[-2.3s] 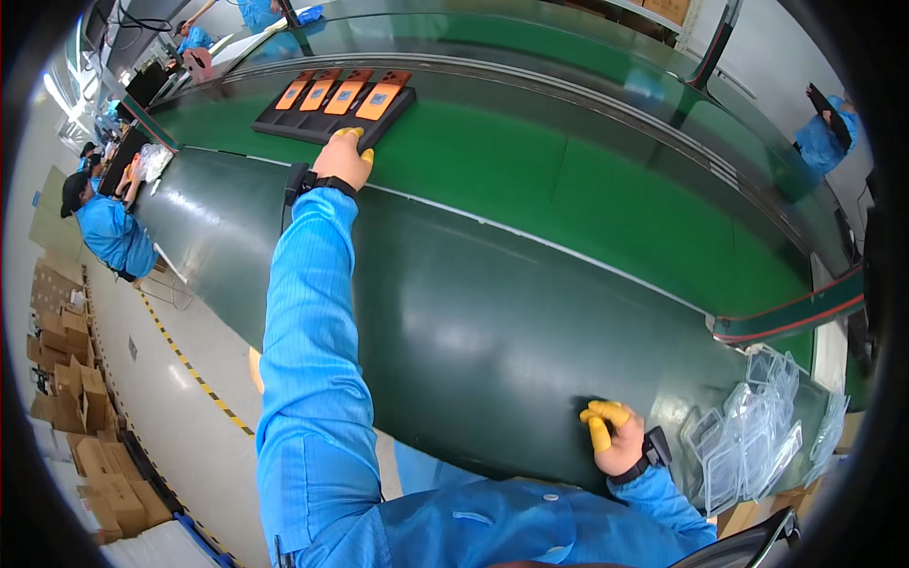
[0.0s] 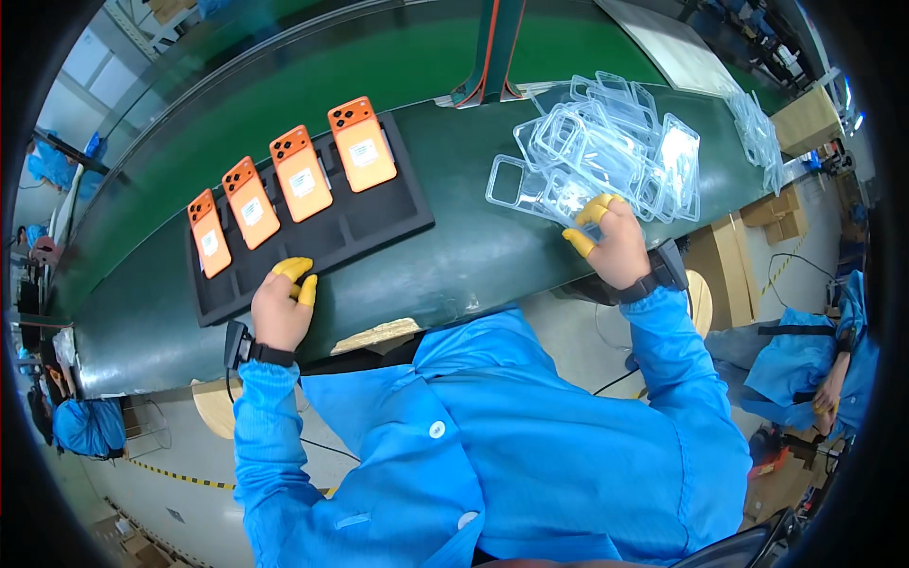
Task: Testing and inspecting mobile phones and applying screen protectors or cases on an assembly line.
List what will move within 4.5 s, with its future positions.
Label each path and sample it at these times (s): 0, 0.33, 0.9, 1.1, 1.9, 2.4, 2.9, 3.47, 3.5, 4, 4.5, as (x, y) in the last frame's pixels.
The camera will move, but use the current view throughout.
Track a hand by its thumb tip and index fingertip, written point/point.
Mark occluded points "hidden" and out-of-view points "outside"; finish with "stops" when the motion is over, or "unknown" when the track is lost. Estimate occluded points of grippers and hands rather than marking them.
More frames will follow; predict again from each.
orange smartphone: (362, 145) (369, 128) (369, 128) (369, 128) (369, 128) (369, 128) (369, 128) (369, 128) (369, 128) (366, 122) (369, 118)
clear phone case: hidden hidden hidden hidden (625, 141) (602, 137) (479, 208) (381, 349) (377, 347) (315, 320) (307, 322)
left hand: (309, 281)/(306, 265) (314, 258)/(310, 245) (313, 272)/(309, 252) (313, 280)/(309, 260) (300, 309)/(297, 293) (332, 318)/(337, 305) (376, 333)/(388, 322) (339, 338)/(364, 331) (336, 341)/(360, 333) (304, 343)/(311, 322) (296, 345)/(304, 329)
right hand: (574, 234)/(584, 220) (576, 251)/(583, 238) (594, 238)/(604, 229) (600, 229)/(612, 218) (633, 157)/(634, 151) (644, 148)/(641, 134) (503, 242)/(502, 231) (407, 395)/(395, 389) (404, 395)/(391, 389) (362, 147)/(384, 126) (364, 142)/(383, 117)

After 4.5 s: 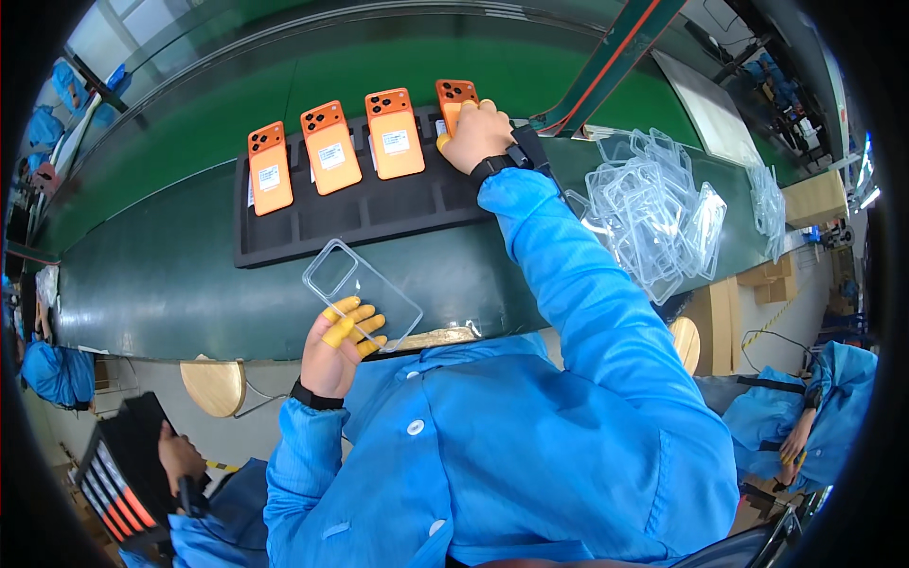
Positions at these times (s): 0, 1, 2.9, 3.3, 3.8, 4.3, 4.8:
orange smartphone: (460, 114) (421, 281) (438, 325) (444, 327) (465, 334) (458, 329) (431, 302)
clear phone case: (362, 295) (409, 271) (426, 316) (436, 321) (460, 328) (454, 325) (428, 300)
left hand: (347, 317)/(355, 302) (390, 299)/(393, 267) (405, 345)/(404, 304) (411, 334)/(416, 311) (424, 330)/(433, 310) (446, 341)/(457, 321) (414, 310)/(425, 292)
right hand: (450, 135)/(472, 117) (461, 281)/(437, 270) (474, 325)/(450, 309) (489, 343)/(483, 316) (466, 286)/(459, 267) (464, 279)/(451, 266) (490, 325)/(483, 338)

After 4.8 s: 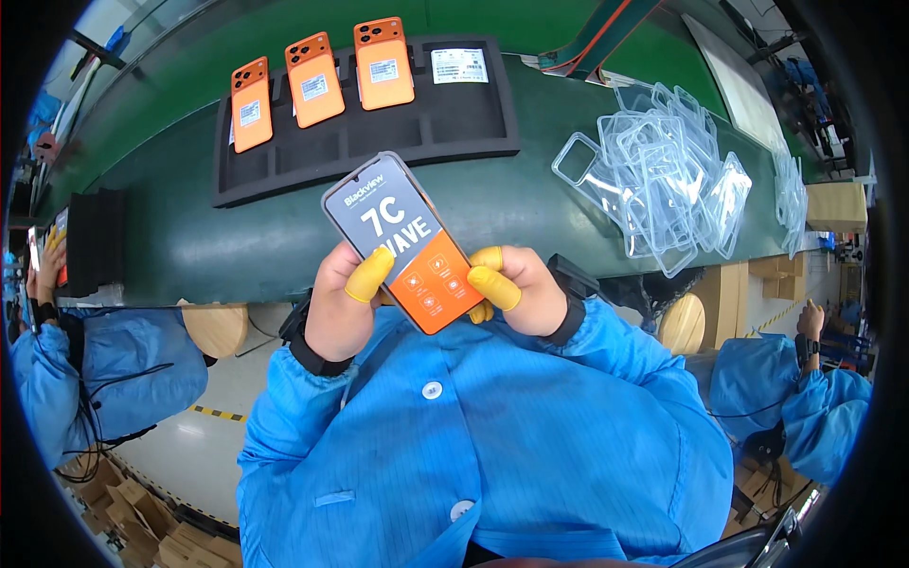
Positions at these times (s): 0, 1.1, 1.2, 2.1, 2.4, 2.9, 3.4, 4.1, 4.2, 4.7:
orange smartphone: (403, 243) (394, 260) (391, 259) (386, 261) (386, 250) (387, 260) (387, 263) (388, 270) (389, 271) (397, 272)
clear phone case: (402, 241) (394, 259) (391, 257) (386, 260) (386, 250) (387, 260) (387, 263) (388, 270) (389, 271) (397, 272)
left hand: (382, 252)/(399, 232) (390, 287)/(411, 272) (391, 287)/(411, 272) (396, 295)/(404, 271) (392, 277)/(400, 253) (409, 286)/(416, 270) (415, 294)/(421, 278) (410, 295)/(414, 275) (415, 296)/(418, 282) (423, 300)/(429, 285)
right hand: (471, 275)/(463, 289) (453, 313)/(456, 328) (451, 308)/(458, 326) (452, 297)/(447, 296) (436, 310)/(421, 293) (439, 304)/(423, 301) (439, 308)/(423, 306) (441, 314)/(425, 312) (442, 314)/(425, 313) (452, 312)/(438, 315)

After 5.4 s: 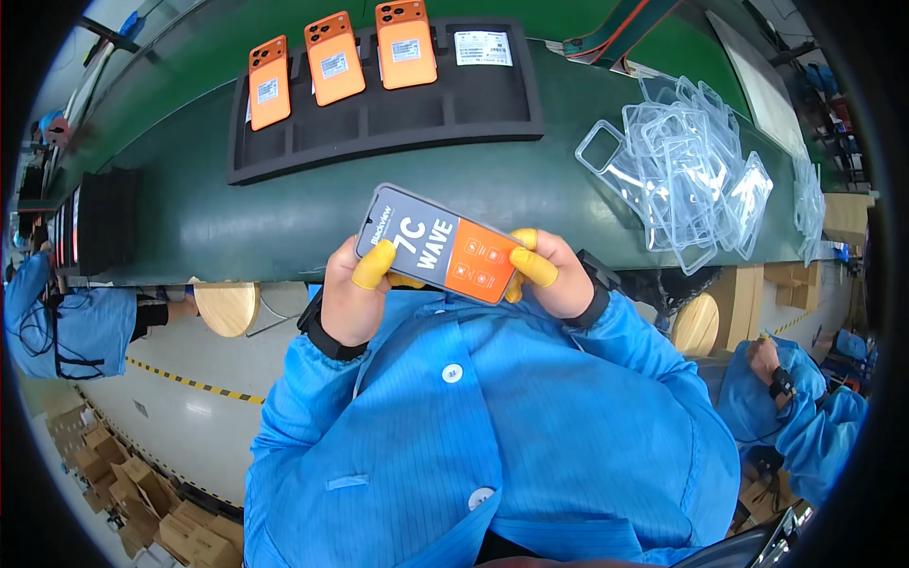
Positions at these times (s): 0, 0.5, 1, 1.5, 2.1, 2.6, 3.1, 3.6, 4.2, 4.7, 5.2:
orange smartphone: (439, 246) (437, 246) (427, 248) (488, 93) (485, 69) stops
orange smartphone: (406, 44) (406, 44) (406, 44) (406, 44) (406, 44) (406, 44) (406, 44) (405, 43) (414, 41) (436, 42) (397, 214)
clear phone case: (439, 246) (437, 246) (427, 248) (488, 93) (485, 69) stops
clear phone case: hidden hidden hidden hidden hidden hidden (444, 196) (348, 224) (351, 226) (344, 219) (378, 204)
left hand: (383, 243)/(403, 230) (376, 227)/(392, 209) (386, 217)/(398, 184) (362, 216)/(378, 200) (362, 220)/(373, 204) (373, 212)/(385, 197) (392, 212)/(409, 182) (299, 244)/(319, 231) (304, 244)/(324, 227) (293, 241)/(310, 219) (335, 233)/(334, 191)
right hand: (513, 248)/(500, 265) (504, 255)/(497, 277) (491, 265)/(484, 283) (530, 118)/(512, 133) (549, 174)/(545, 152) (672, 208)/(713, 188) (466, 244)/(481, 172) (399, 79)/(418, 57) (401, 74)/(425, 49) (466, 51)/(460, 38) (471, 206)/(436, 192)

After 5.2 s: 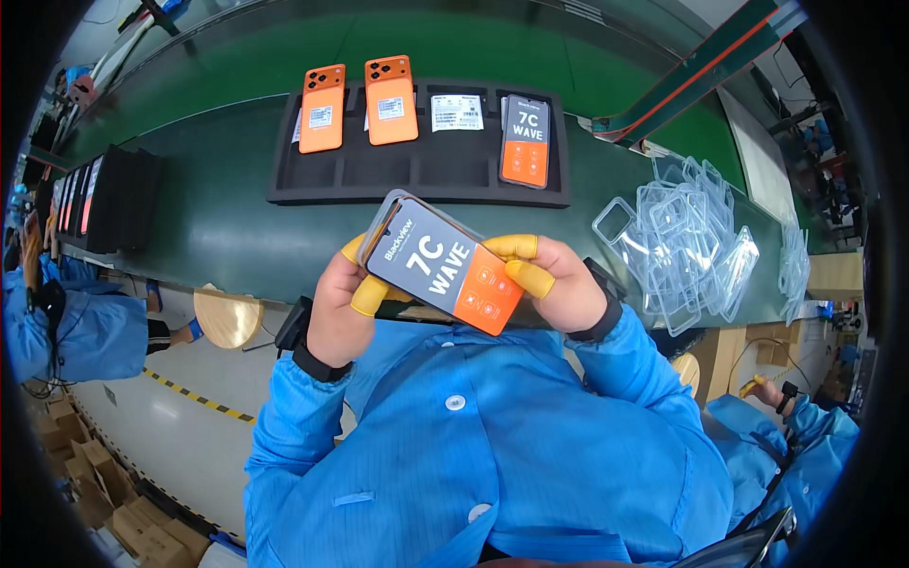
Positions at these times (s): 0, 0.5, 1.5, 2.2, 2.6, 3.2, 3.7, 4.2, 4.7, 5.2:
orange smartphone: (443, 266) (451, 288) (504, 332) (486, 323) (482, 317) (447, 300) (442, 296) (444, 291) (431, 277) (429, 284)
clear phone case: (430, 254) (441, 277) (500, 328) (483, 320) (481, 316) (447, 298) (441, 296) (443, 291) (430, 277) (428, 284)
left hand: (388, 274)/(389, 234) (407, 310)/(411, 256) (468, 344)/(480, 310) (461, 325)/(464, 294) (455, 318)/(456, 287) (428, 308)/(439, 282) (431, 308)/(439, 282) (452, 318)/(460, 295) (441, 302)/(459, 286) (447, 307)/(463, 304)
right hand: (511, 267)/(482, 251) (512, 283)/(484, 270) (496, 307)/(484, 293) (472, 291)/(462, 274) (481, 289)/(473, 275) (487, 294)/(483, 290) (496, 315)/(504, 318) (502, 294)/(504, 310) (474, 331)/(461, 331) (473, 327)/(464, 341)

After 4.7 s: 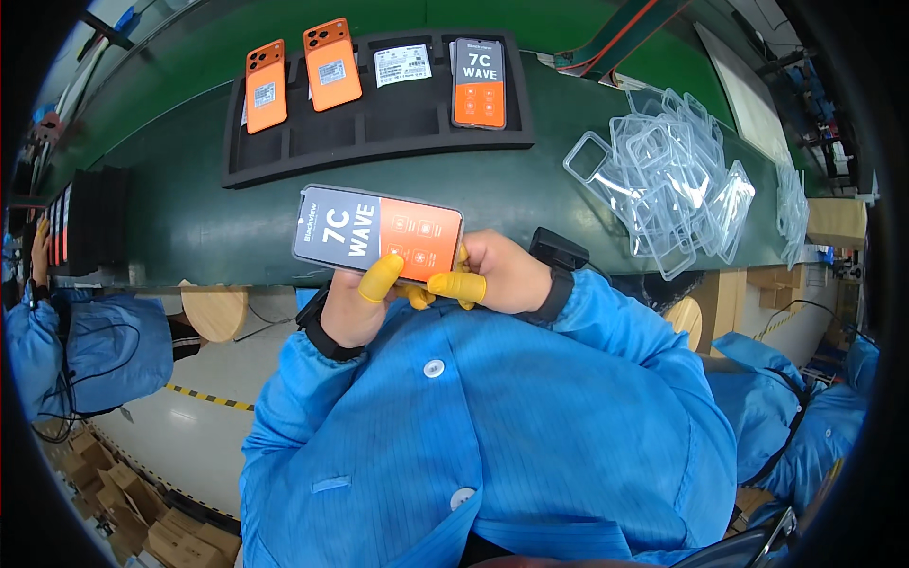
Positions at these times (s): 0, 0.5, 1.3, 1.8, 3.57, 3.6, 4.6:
orange smartphone: (379, 234) (382, 242) (386, 244) (398, 241) (407, 90) (408, 87) (401, 91)
clear phone case: (379, 234) (382, 242) (386, 244) (398, 241) (407, 90) (408, 87) (401, 91)
left hand: (392, 260)/(415, 240) (404, 265)/(424, 260) (412, 269)/(428, 261) (397, 264)/(423, 261) (301, 228)/(312, 211) stops
right hand: (432, 287)/(421, 289) (433, 283)/(429, 299) (440, 277)/(423, 290) (449, 273)/(446, 291) (439, 114)/(428, 128) (437, 106)/(427, 120) (658, 203)/(678, 183)

